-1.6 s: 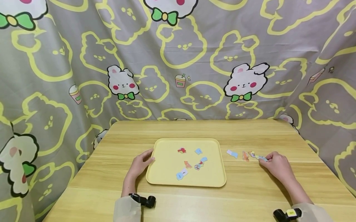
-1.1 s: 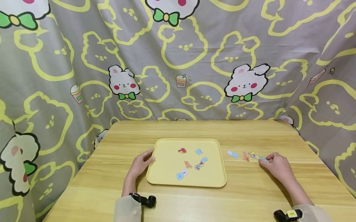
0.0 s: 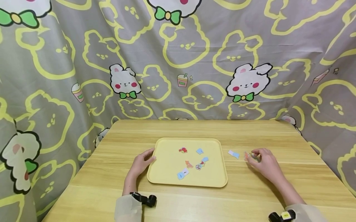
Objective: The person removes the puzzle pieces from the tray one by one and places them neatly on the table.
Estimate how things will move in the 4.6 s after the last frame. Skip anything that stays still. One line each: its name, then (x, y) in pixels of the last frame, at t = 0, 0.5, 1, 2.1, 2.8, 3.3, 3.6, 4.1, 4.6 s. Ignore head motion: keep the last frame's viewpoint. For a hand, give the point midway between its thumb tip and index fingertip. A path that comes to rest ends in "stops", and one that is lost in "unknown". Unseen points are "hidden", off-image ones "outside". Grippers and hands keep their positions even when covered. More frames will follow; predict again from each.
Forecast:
right hand: (252, 156) (236, 156) (222, 158) (206, 163) stops

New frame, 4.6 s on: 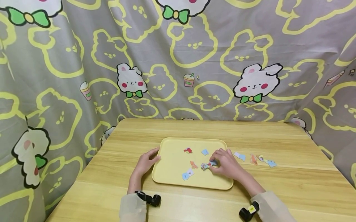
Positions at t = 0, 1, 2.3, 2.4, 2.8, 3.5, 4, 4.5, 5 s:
long blue and red puzzle piece: (209, 165) (214, 159) (241, 155) (244, 156) (252, 155) (268, 156) (277, 156) (281, 157) (281, 158)
right hand: (210, 167) (215, 162) (243, 158) (245, 158) (254, 157) (270, 158) (280, 159) (284, 160) (284, 162)

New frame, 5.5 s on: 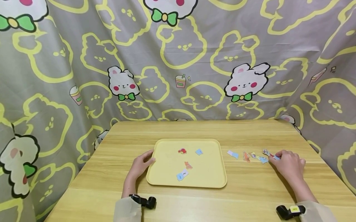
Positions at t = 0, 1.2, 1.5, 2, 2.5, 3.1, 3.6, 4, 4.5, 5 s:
right hand: (275, 159) (273, 157) (271, 155) (254, 153) (231, 152) (212, 153) (205, 154) (201, 154) stops

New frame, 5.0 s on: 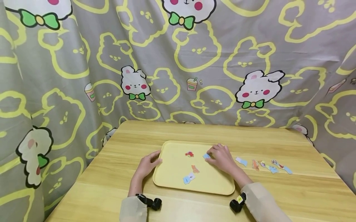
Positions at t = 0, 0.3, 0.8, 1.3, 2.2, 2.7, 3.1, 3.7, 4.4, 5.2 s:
small light blue puzzle piece: (207, 157) (206, 156) (205, 155) (206, 156) (217, 160) (227, 165) (235, 168) (244, 172) (244, 175) (245, 176)
right hand: (206, 158) (206, 158) (205, 158) (207, 159) (218, 163) (229, 168) (237, 172) (246, 175) stops

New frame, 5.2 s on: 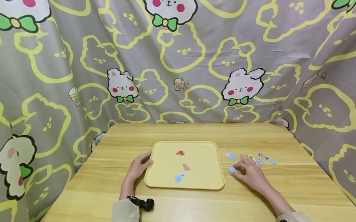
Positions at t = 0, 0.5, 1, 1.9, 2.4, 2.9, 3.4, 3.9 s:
right hand: (234, 172) (234, 172) (230, 170) (207, 169) (197, 172) (186, 176) (179, 178) (178, 180)

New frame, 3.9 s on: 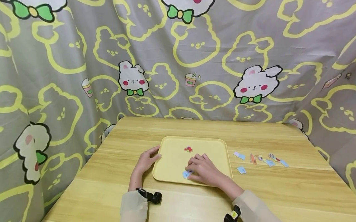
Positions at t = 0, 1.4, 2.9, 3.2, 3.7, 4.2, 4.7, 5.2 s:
blue and white puzzle piece: (187, 174) (189, 173) (198, 170) (201, 169) (208, 169) (215, 167) (226, 167) (237, 166)
right hand: (186, 176) (188, 175) (198, 172) (201, 172) (209, 171) (215, 170) (226, 169) (238, 169)

